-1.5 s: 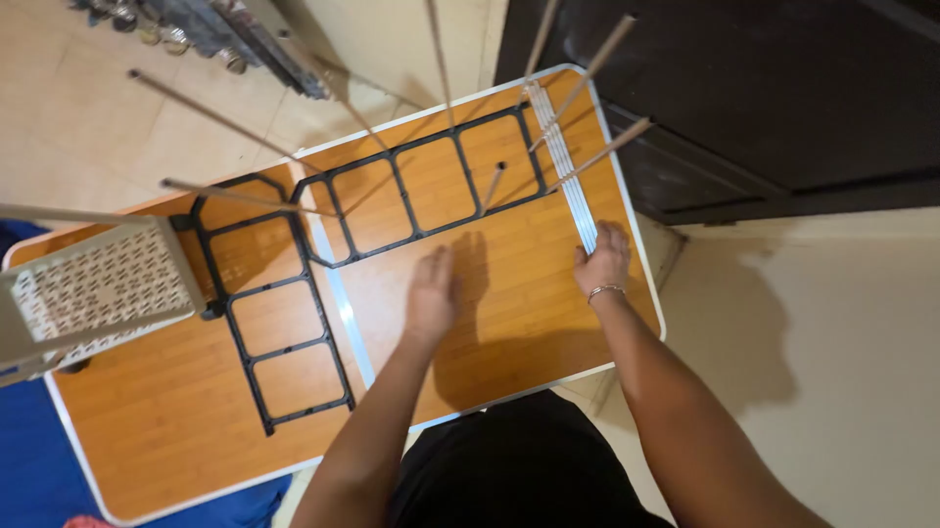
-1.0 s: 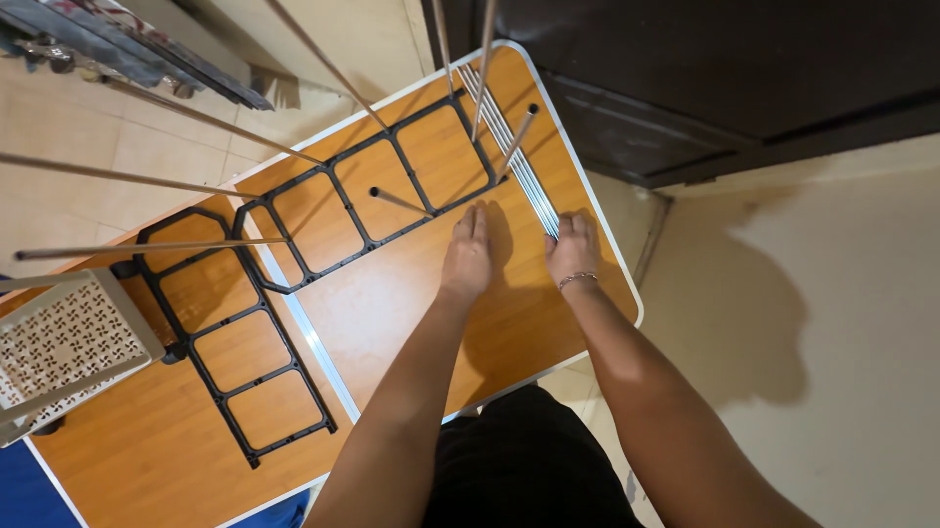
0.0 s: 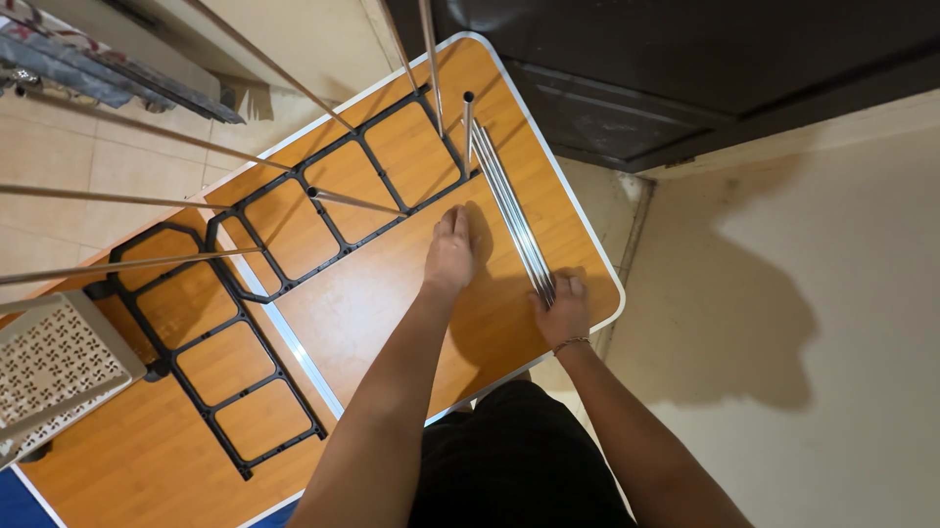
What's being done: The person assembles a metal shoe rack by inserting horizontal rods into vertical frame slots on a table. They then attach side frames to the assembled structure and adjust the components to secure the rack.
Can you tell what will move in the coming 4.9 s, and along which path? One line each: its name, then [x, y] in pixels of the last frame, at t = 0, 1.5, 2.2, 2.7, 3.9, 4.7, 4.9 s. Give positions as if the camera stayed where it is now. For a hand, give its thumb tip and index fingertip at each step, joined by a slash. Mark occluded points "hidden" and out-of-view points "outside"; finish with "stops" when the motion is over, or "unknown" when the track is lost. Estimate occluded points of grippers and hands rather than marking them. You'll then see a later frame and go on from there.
silver metal rod: [517, 210] [536, 299] [457, 289] [429, 276] [437, 269] [418, 267] [407, 273]
silver metal rod: [514, 213] [529, 302] [440, 296] [408, 286] [416, 280] [396, 280] [402, 277]
silver metal rod: [511, 214] [526, 303] [435, 299] [406, 291] [419, 285] [407, 294] [407, 294]
silver metal rod: [508, 216] [525, 306] [435, 301] [414, 292] [436, 286] [425, 296] [425, 296]
left hand: [475, 237]/[460, 206] [521, 297]/[532, 289] [419, 309]/[421, 287] [395, 300]/[385, 281] [328, 340]/[324, 313] [321, 319]/[314, 308] [320, 321]/[311, 318]
right hand: [534, 295]/[555, 278] [594, 285]/[589, 279] [579, 276]/[586, 271] [547, 287]/[562, 256] [486, 261]/[474, 237] [473, 245]/[470, 240] [466, 252]/[461, 247]

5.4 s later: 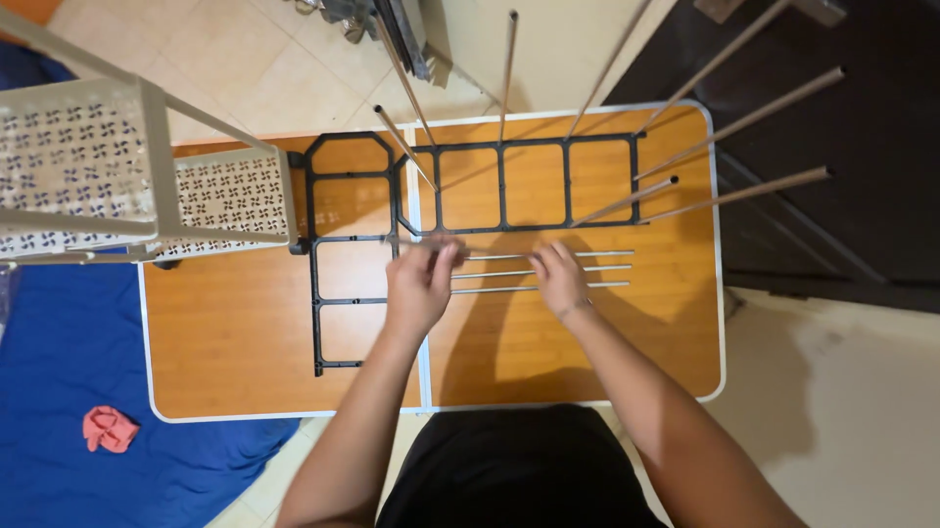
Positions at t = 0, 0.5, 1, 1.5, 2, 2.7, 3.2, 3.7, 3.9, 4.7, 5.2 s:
silver metal rod: [492, 255] [473, 150] [479, 138] [473, 132] [487, 136] [495, 142] [485, 126] stops
silver metal rod: [535, 255] [535, 255] [535, 255] [535, 255] [535, 255] [535, 255] [528, 253] [511, 244] [469, 244] [544, 236] [547, 157]
left hand: [450, 248]/[450, 245] [480, 148]/[469, 143] [486, 136]/[475, 135] [481, 125]/[473, 122] [496, 135]/[488, 129] [501, 160]/[485, 132] [430, 262]/[443, 251] [414, 252]/[416, 242] [388, 253]/[389, 251] [568, 217]/[561, 213] [552, 156]/[545, 150]
right hand: [535, 259]/[536, 254] [500, 219]/[516, 184] [494, 232]/[509, 189] [498, 227]/[499, 191] [498, 226]/[499, 191] [499, 229]/[500, 195] [532, 250]/[526, 221] [549, 256]/[543, 230] [552, 256]/[545, 231] [551, 238]/[551, 231] [568, 241]/[576, 200]

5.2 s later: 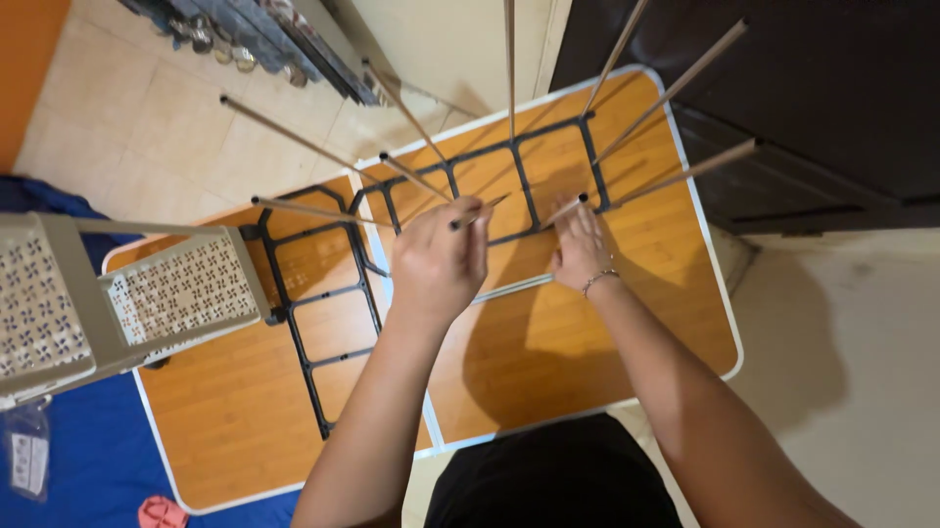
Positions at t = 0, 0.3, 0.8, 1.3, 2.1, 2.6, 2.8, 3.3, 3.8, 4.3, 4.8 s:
silver metal rod: [482, 210] [525, 166] [534, 145] [555, 145] [483, 162] stops
silver metal rod: [515, 285] [515, 285] [515, 285] [515, 285] [480, 289] [483, 294] [487, 276] [403, 332] [275, 331] [303, 298] [301, 295]
silver metal rod: [515, 289] [515, 289] [515, 289] [515, 289] [473, 296] [479, 318] stops
left hand: [485, 209]/[473, 207] [531, 165]/[519, 169] [534, 143]/[519, 151] [561, 146]/[550, 139] [400, 321]/[406, 298] [410, 316]/[408, 300] [409, 321]/[402, 305] [409, 317]/[419, 313] [301, 310]/[309, 310] [331, 281]/[333, 287] [335, 280]/[337, 285]
right hand: [557, 251]/[554, 209] [558, 256]/[545, 207] [558, 257]/[541, 211] [554, 256]/[539, 215] [560, 274]/[555, 262] [564, 273]/[561, 268] [567, 271]/[565, 266] [499, 313]/[497, 309] [458, 298]/[437, 259] stops

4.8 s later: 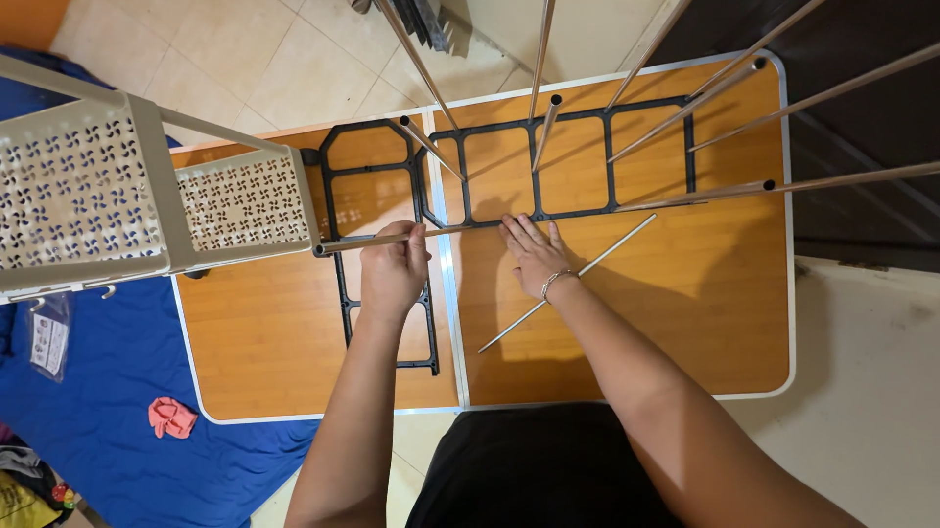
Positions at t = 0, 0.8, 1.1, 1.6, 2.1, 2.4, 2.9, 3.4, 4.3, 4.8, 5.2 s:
silver metal rod: [392, 238] [446, 240] [448, 240] [441, 238] [443, 233] [439, 221] stops
silver metal rod: [567, 283] [567, 283] [567, 283] [567, 283] [567, 283] [567, 283] [570, 275] [507, 275] [524, 233] [512, 227] [547, 238]
left hand: [420, 226]/[419, 232] [466, 230]/[456, 237] [467, 229]/[457, 239] [468, 234]/[448, 232] [462, 225]/[451, 233] [482, 255]/[439, 242] [490, 329]/[491, 316] [422, 292]/[421, 285] [510, 221]/[506, 224] [495, 219]/[491, 221] [543, 242]/[538, 238]
right hand: [516, 271]/[502, 226] [518, 274]/[505, 227] [516, 275]/[503, 229] [518, 274]/[504, 227] [521, 277]/[505, 229] [529, 274]/[512, 228] [630, 252]/[613, 238] [615, 251]/[613, 246] [571, 264]/[564, 208] stops

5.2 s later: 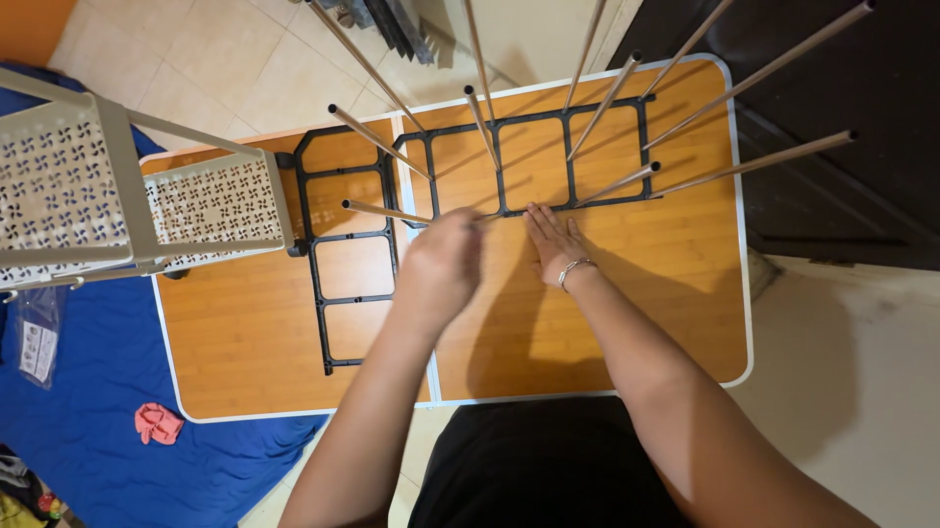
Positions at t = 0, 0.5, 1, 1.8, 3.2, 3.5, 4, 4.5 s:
silver metal rod: [482, 220] [502, 201] [488, 189] [488, 189] hidden hidden hidden hidden
black ladder-shaped plastic side frame: [352, 243] [352, 243] [352, 243] [351, 240] [349, 240] [352, 249] [307, 319] [328, 213]
left hand: [481, 226]/[474, 220] [510, 205]/[500, 198] [479, 253]/[451, 220] [392, 359]/[394, 342] [350, 344]/[359, 362] [353, 362]/[363, 368] [328, 423]/[338, 421] [161, 403]/[197, 403]
right hand: [534, 266]/[527, 211] [536, 269]/[527, 214] [554, 295]/[544, 256] [631, 380]/[628, 348] [361, 175]/[348, 162] [363, 170]/[355, 163] [250, 246]/[241, 239] [445, 270]/[389, 244]

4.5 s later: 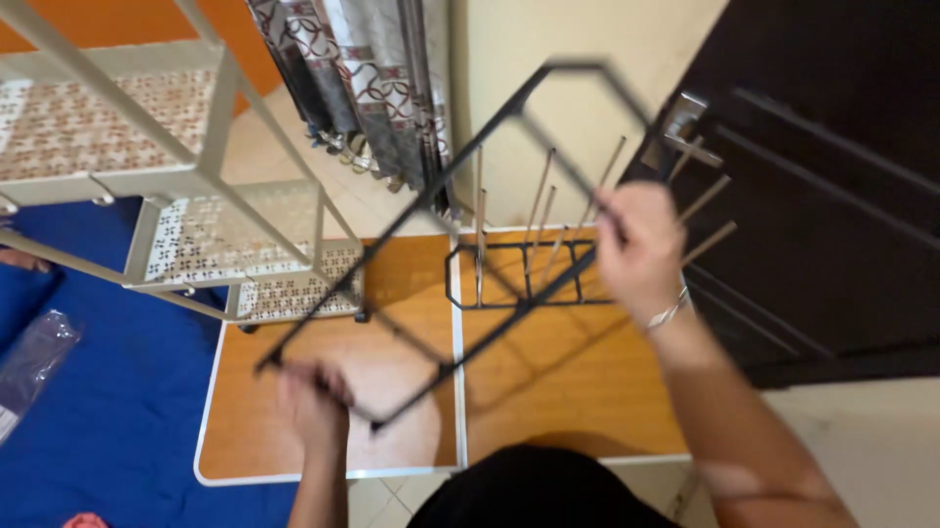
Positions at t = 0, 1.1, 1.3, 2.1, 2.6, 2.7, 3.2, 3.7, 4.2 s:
black ladder-shaped plastic side frame: [477, 242] [592, 192] [495, 213] [443, 203] [449, 179] [445, 181] [371, 184] [495, 156] [556, 165]
left hand: [297, 363]/[316, 373] [407, 309]/[426, 216] [560, 347]/[536, 275] [417, 297]/[421, 291] [439, 285]/[441, 281] [441, 291]/[443, 287] [452, 298]/[455, 291] [566, 283]/[543, 279] [641, 259]/[647, 238]
right hand: [602, 215]/[599, 191] [744, 206]/[744, 195] [687, 215]/[688, 200] [639, 297]/[654, 259] [627, 308]/[635, 280] [625, 309]/[635, 284] [579, 351]/[584, 331] [832, 323]/[783, 277] [739, 260]/[723, 254]

